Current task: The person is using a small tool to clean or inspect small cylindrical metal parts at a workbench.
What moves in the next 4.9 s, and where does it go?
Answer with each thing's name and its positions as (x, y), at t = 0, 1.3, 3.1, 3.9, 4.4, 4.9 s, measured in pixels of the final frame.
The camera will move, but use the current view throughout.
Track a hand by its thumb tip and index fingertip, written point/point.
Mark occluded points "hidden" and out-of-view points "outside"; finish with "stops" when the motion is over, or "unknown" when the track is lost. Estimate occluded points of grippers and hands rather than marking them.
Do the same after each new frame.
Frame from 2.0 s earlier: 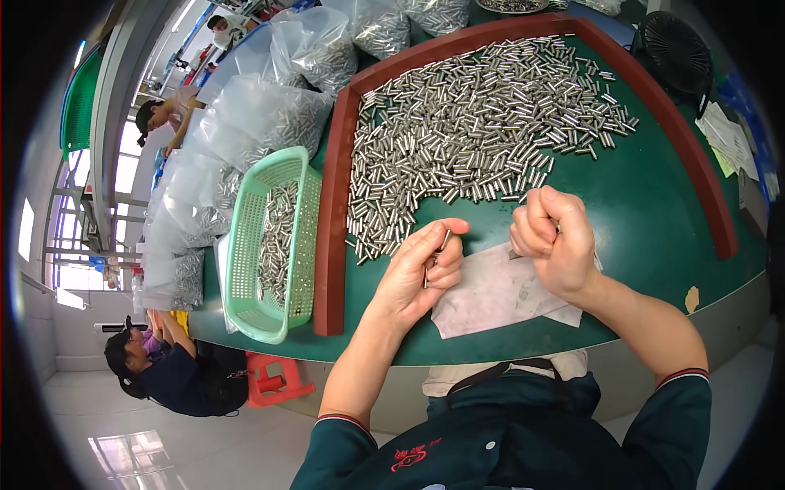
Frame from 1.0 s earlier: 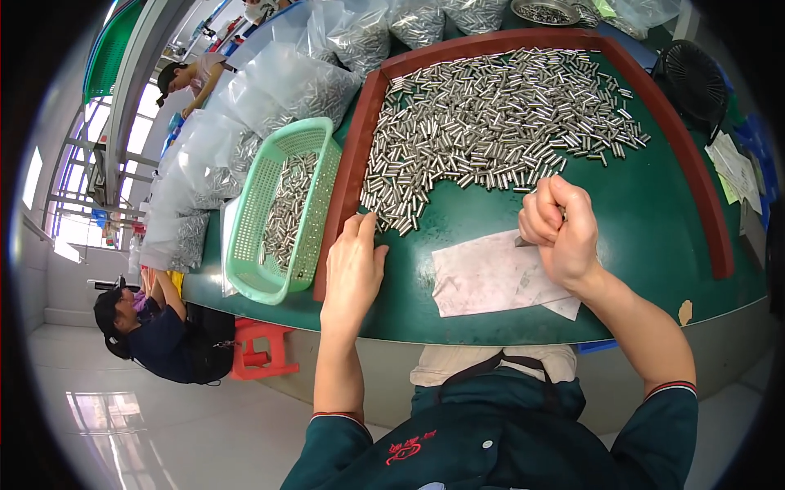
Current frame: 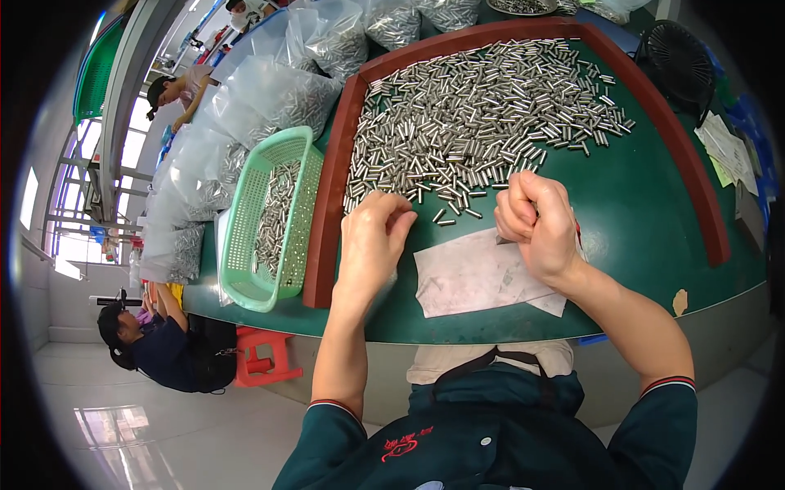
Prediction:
small metal pin: hidden hidden (478, 244) (479, 245) (441, 208) (411, 220)
left hand: (407, 219)/(402, 211) (458, 227)/(454, 218) (466, 248)/(465, 245) (469, 248)/(467, 247) (432, 208)/(440, 209) (405, 191)/(416, 210)

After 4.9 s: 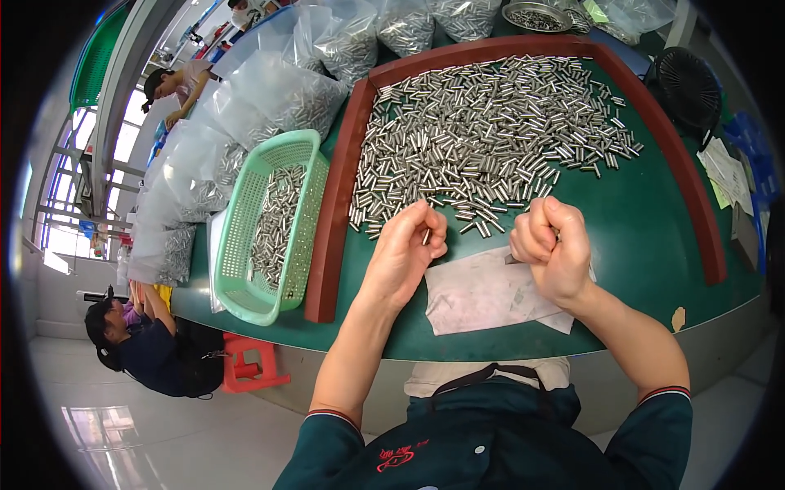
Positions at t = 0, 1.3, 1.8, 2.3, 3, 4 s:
small metal pin: hidden hidden (494, 269) (493, 270) (491, 271) (460, 228)
left hand: (422, 206)/(432, 226) (496, 281)/(489, 270) (483, 274)/(478, 270) (483, 275)/(479, 271) (484, 273)/(477, 270) (449, 225)/(466, 220)

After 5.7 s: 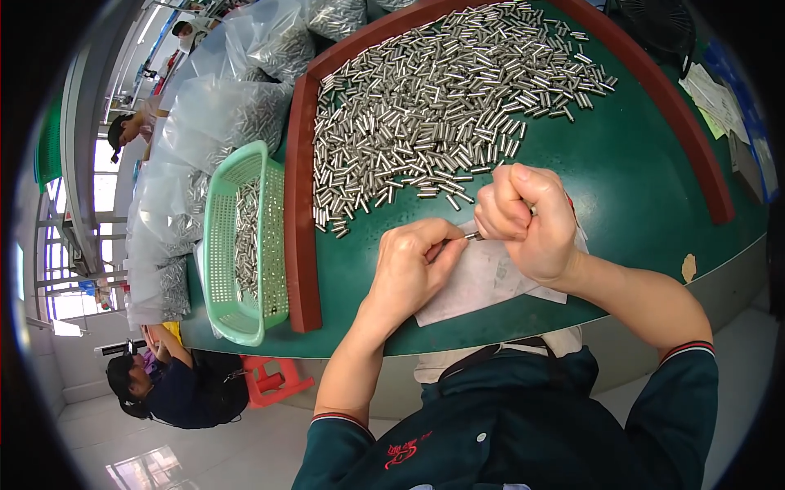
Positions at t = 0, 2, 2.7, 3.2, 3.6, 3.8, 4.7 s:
small metal pin: (470, 236) (400, 226) hidden hidden hidden hidden hidden
small metal pin: hidden hidden (430, 204) (468, 236) (467, 238) (467, 236) (412, 202)
left hand: (455, 243)/(452, 240) (370, 195)/(384, 206) (424, 213)/(416, 209) (452, 246)/(448, 242) (451, 245)/(449, 240) (454, 244)/(452, 240) (394, 199)/(409, 194)

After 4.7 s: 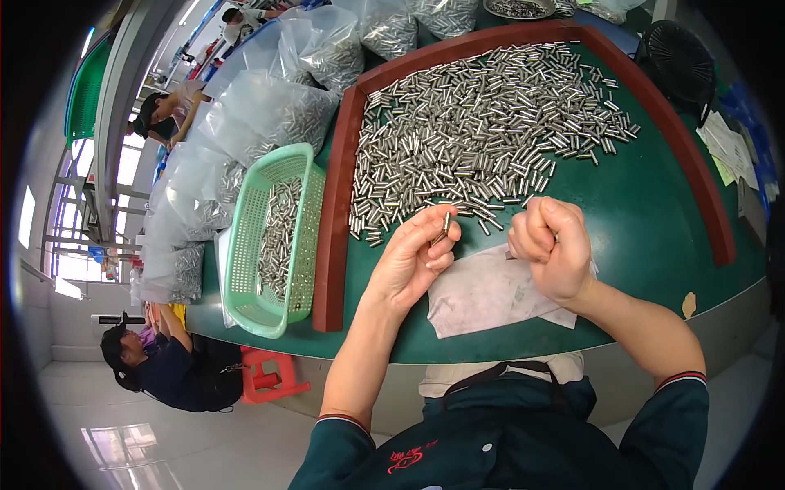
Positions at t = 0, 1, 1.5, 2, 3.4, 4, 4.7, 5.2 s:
small metal pin: hidden (491, 259) (491, 262) (492, 262) (427, 236) hidden hidden hidden
left hand: (432, 218)/(445, 215) (480, 263)/(474, 256) (482, 265)/(475, 260) (483, 265)/(473, 263) (421, 206)/(433, 219) (468, 228)/(458, 219) (481, 268)/(477, 261) (481, 266)/(480, 259)

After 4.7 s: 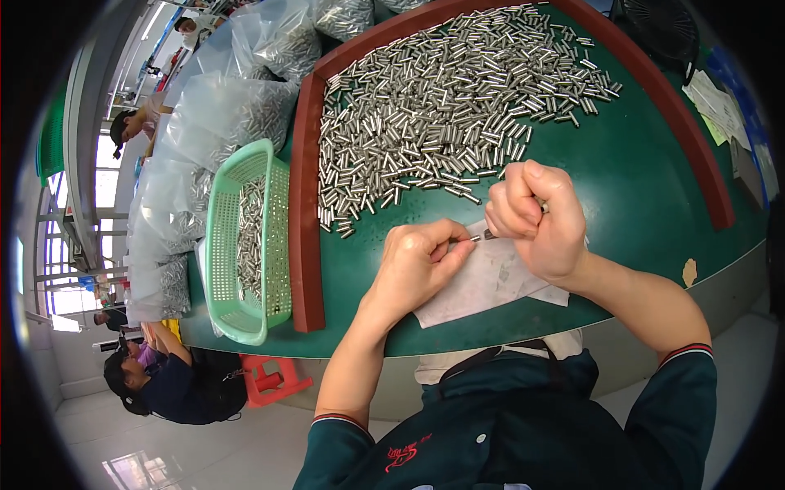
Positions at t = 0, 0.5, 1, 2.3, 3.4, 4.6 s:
small metal pin: (473, 239) (476, 238) (476, 238) (419, 211) hidden hidden
left hand: (461, 248)/(457, 241) (461, 247)/(460, 239) (463, 247)/(460, 241) (402, 196)/(422, 197) (454, 216)/(453, 209) (463, 251)/(455, 249)

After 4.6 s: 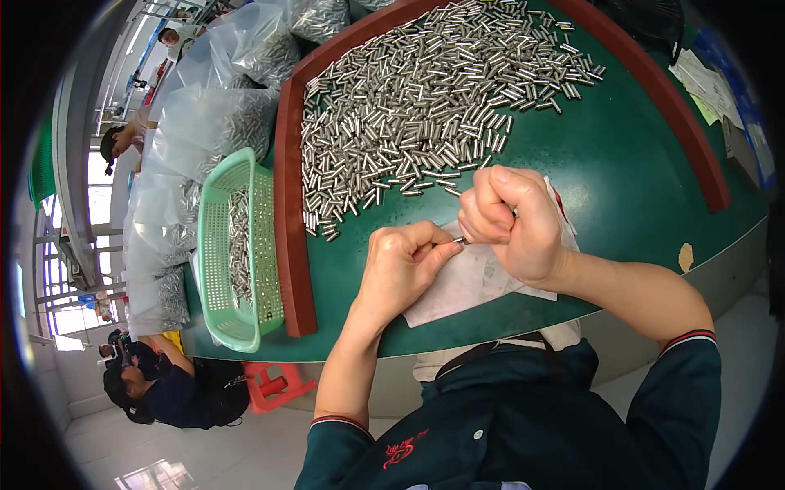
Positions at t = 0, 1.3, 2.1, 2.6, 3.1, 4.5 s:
small metal pin: hidden hidden (405, 200) (455, 234) (457, 234) (398, 199)
left hand: (449, 247)/(440, 245) (392, 191)/(397, 205) (395, 208)/(395, 207) (443, 242)/(435, 236) (446, 241)/(439, 237) (385, 196)/(399, 199)
right hand: (491, 171)/(510, 223) (494, 159)/(513, 210) stops

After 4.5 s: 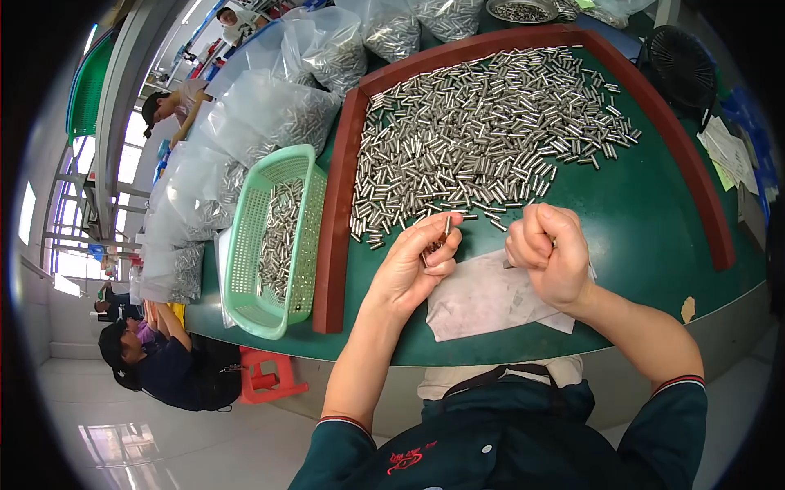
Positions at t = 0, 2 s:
left hand: (437, 220)/(449, 225) (481, 271)/(470, 273)
right hand: (540, 204)/(547, 251) (532, 224)/(538, 269)

